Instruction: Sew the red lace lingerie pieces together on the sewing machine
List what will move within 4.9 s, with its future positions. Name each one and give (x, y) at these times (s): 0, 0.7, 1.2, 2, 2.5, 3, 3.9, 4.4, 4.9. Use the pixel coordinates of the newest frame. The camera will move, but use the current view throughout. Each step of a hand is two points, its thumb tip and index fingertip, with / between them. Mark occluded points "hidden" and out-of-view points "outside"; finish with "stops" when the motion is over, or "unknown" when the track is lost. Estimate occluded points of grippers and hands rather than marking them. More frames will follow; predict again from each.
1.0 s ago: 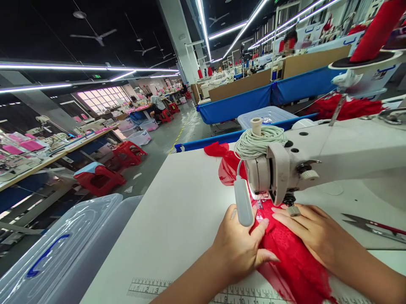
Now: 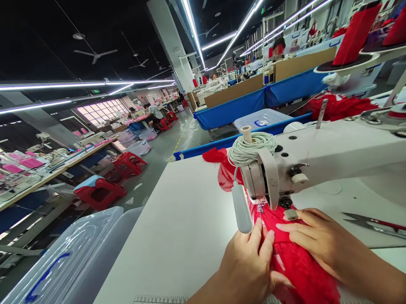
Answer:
red lace lingerie fabric: (291, 252) (286, 250) (287, 248) (278, 231) (284, 242) (281, 224) (287, 221) (289, 219) (283, 229)
left hand: (305, 296)/(270, 232) (292, 270)/(266, 223) (303, 291)/(272, 253) (267, 240)/(271, 265) (259, 248)/(269, 253) (261, 219)/(262, 231) (270, 233)/(261, 233) (267, 229)/(262, 228) (260, 232)/(260, 246)
right hand: (308, 238)/(288, 245) (303, 230)/(286, 237) (304, 236)/(285, 236) (310, 242)/(286, 221) (300, 246)/(298, 256) (307, 219)/(299, 216) (326, 217)/(315, 212) (324, 219)/(313, 214) (318, 228)/(302, 223)

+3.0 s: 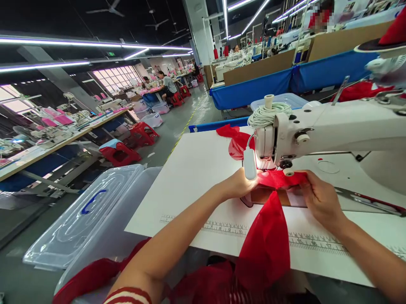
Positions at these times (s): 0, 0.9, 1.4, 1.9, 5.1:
red lace lingerie fabric: (276, 180) (282, 178) (283, 178) (276, 186) (274, 192)
left hand: (261, 176)/(260, 183) (265, 187)/(259, 185) (263, 187)/(260, 185) (258, 187)/(255, 197) (283, 220)/(266, 187)
right hand: (298, 175)/(292, 177) (313, 174)/(305, 174) (311, 174)/(304, 175) (304, 186)/(293, 183) unknown

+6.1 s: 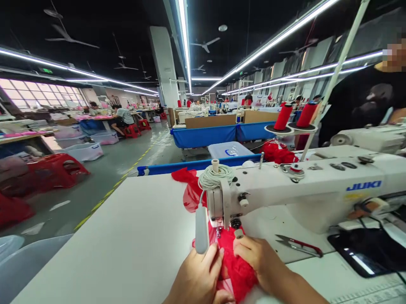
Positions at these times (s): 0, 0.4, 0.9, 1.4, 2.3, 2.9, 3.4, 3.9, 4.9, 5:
red lace lingerie fabric: (231, 258) (229, 252) (226, 247) (228, 250) (233, 256) (231, 249) stops
left hand: (238, 303)/(222, 257) (229, 284)/(220, 251) unknown
right hand: (236, 251)/(241, 266) (232, 263)/(239, 263) (228, 260)/(237, 261) (232, 266)/(235, 261) (241, 263)/(230, 264) (240, 259)/(234, 249) (248, 250)/(241, 244) (251, 250)/(244, 244) stops

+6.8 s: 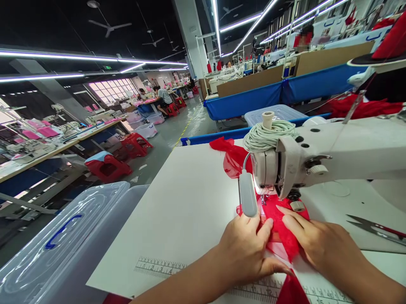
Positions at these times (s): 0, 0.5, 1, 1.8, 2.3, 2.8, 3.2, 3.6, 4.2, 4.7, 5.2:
red lace lingerie fabric: (278, 223) (278, 223) (277, 221) (279, 223) (278, 223) (280, 222) (278, 218) (273, 216) (273, 212) stops
left hand: (299, 284)/(270, 224) (298, 282)/(270, 221) (296, 272)/(269, 219) (297, 279)/(269, 219) (297, 280)/(269, 219) (298, 283)/(270, 219) (291, 265)/(267, 213) (270, 238)/(268, 224) (254, 214)/(267, 216) (263, 218)/(264, 223) (263, 217)/(262, 226)
right hand: (306, 228)/(287, 226) (308, 229)/(285, 222) (311, 232)/(283, 221) (315, 242)/(283, 223) (315, 236)/(281, 219) (319, 239)/(291, 227) (319, 231)/(292, 223) (307, 229)/(278, 219) (282, 213)/(277, 219) (286, 223)/(275, 218) (291, 222)/(281, 216)

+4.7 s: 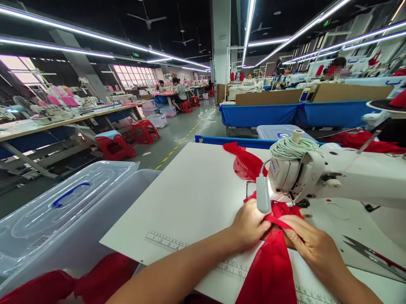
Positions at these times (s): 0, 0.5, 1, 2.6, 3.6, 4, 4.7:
left hand: (267, 220)/(267, 224) (267, 219)/(265, 226) (270, 218)/(264, 226) (278, 220)/(272, 220) (268, 218)/(265, 228) (291, 249)/(268, 240) (302, 264)/(278, 228)
right hand: (289, 227)/(277, 222) (293, 226)/(284, 220) (286, 227)/(280, 214) (284, 231)/(283, 215) (301, 229)/(283, 223) (301, 232)/(288, 237) (299, 232)/(288, 235)

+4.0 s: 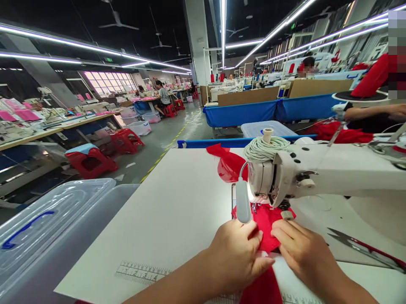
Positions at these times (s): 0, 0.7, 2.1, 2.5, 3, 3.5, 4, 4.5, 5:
red lace lingerie fabric: (265, 225) (265, 223) (265, 221) (265, 221) (263, 217) (264, 218) (262, 217) stops
left hand: (278, 259)/(255, 251) (289, 280)/(265, 235) (296, 289)/(260, 232) (293, 286)/(261, 229) (298, 288)/(267, 225) (300, 295)/(267, 224) (292, 280)/(263, 223) (294, 277)/(269, 219) (301, 294)/(269, 222)
right hand: (288, 236)/(276, 243) (286, 235)/(276, 240) (285, 227)/(272, 228) (284, 226)/(272, 226) (285, 228)/(270, 223) (288, 231)/(273, 232) (289, 228)/(273, 225) (282, 232)/(265, 232) (289, 233)/(267, 234)

